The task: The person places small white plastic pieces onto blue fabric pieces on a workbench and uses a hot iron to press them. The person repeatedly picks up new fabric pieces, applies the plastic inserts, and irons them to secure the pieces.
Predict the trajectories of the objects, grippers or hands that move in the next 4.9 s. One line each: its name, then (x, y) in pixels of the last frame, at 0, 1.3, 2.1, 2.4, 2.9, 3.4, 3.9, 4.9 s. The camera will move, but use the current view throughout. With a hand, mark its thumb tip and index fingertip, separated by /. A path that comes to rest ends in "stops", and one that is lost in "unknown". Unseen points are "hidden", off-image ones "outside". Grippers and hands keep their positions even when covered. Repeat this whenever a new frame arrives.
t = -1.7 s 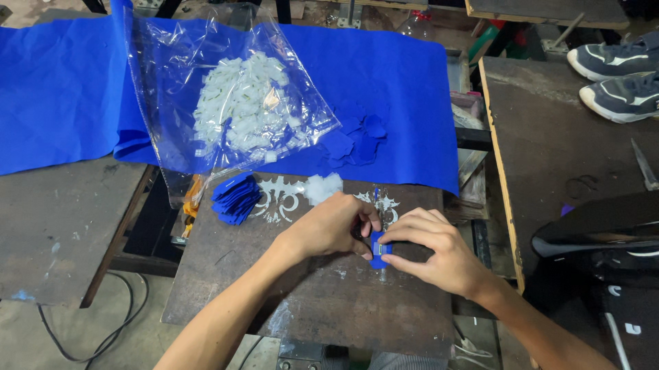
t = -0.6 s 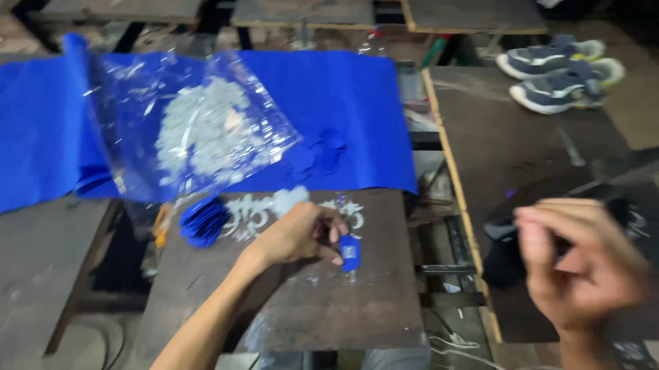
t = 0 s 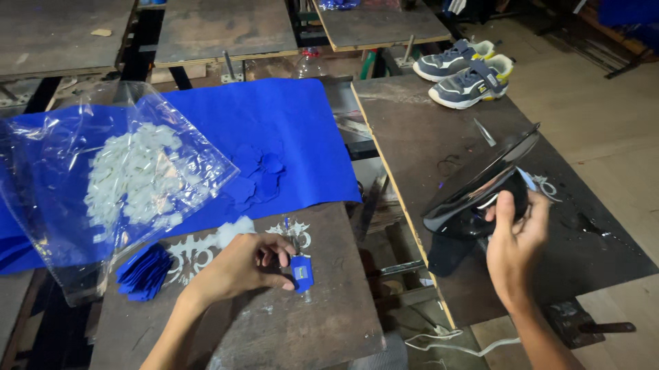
black and chrome clothes iron: (486, 203) (364, 256) stops
right hand: (508, 196)/(514, 191) (355, 253)/(346, 231) stops

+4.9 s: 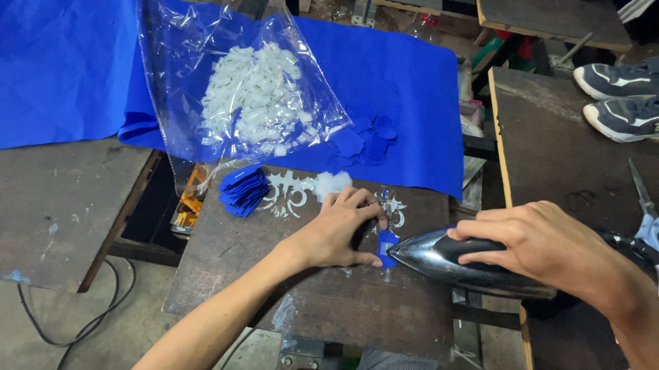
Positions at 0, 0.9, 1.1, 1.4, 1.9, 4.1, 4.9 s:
black and chrome clothes iron: (474, 264) (474, 260) (475, 262) (475, 265) (475, 268) (638, 257) (638, 257)
small blue fabric piece: (388, 250) (387, 250) (388, 249) (388, 249) (389, 249) (400, 257) (392, 236)
left hand: (381, 269)/(384, 229) (380, 269)/(384, 229) (380, 269)/(384, 230) (380, 269)/(384, 230) (381, 269)/(384, 230) (393, 264)/(395, 247) (390, 244)/(395, 234)
right hand: (463, 261)/(456, 235) (462, 256)/(456, 229) (464, 258)/(457, 231) (462, 259)/(454, 233) (463, 263)/(456, 237) (475, 253)/(468, 250) (408, 221)/(397, 216)

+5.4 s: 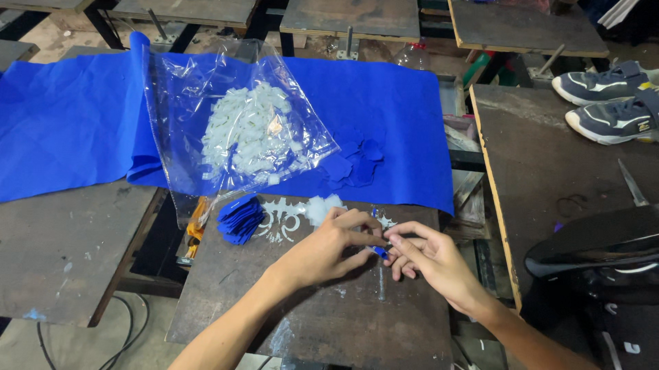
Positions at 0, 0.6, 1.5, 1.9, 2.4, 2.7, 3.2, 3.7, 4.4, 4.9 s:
small blue fabric piece: (380, 252) (384, 247) (394, 234) (393, 226) (385, 236) (380, 241) (381, 240) (386, 243) (245, 195) (241, 209)
small translucent white plastic piece: hidden (372, 249) (357, 232) stops
left hand: (375, 255)/(388, 247) (374, 246)/(397, 223) (353, 211)/(342, 222) (348, 217)/(336, 222) (366, 221)/(369, 211) (388, 253)/(383, 234) (380, 243)/(378, 238) (380, 242)/(383, 242) (229, 195)/(237, 197) (227, 209)/(233, 211)
right hand: (393, 242)/(384, 239) (387, 252)/(390, 228) (400, 239)/(399, 227) (406, 236)/(399, 225) (397, 242)/(394, 236) (393, 248)/(390, 239) (388, 249)/(388, 232) (390, 249)/(393, 232) (403, 244)/(398, 228) (404, 245)/(399, 229)

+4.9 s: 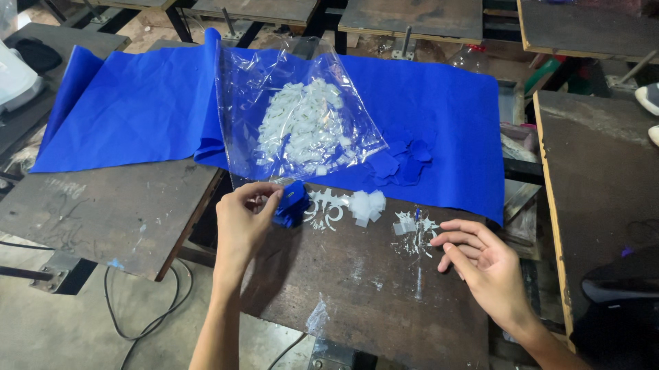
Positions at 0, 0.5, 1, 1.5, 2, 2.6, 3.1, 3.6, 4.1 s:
left hand: (281, 192)/(285, 195) (276, 178)/(280, 182) (290, 184)/(288, 185) (308, 214)/(292, 204) (298, 215)/(285, 201) (297, 216)/(285, 180) (293, 212)/(282, 177) (298, 216)/(285, 179) (293, 213)/(284, 175)

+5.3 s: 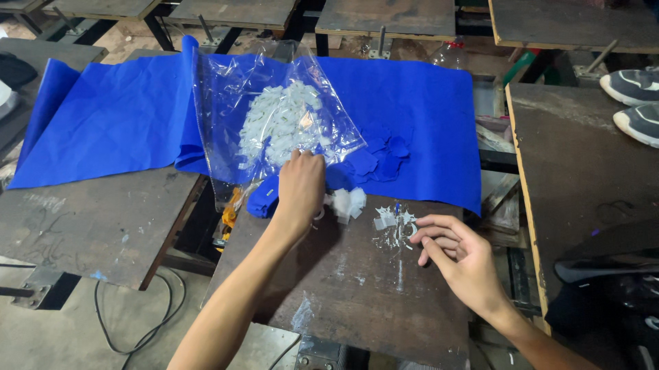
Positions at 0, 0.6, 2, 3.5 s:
left hand: (300, 179)/(313, 179) (290, 148)/(297, 153) (281, 166)/(291, 170) (322, 139)/(301, 128)

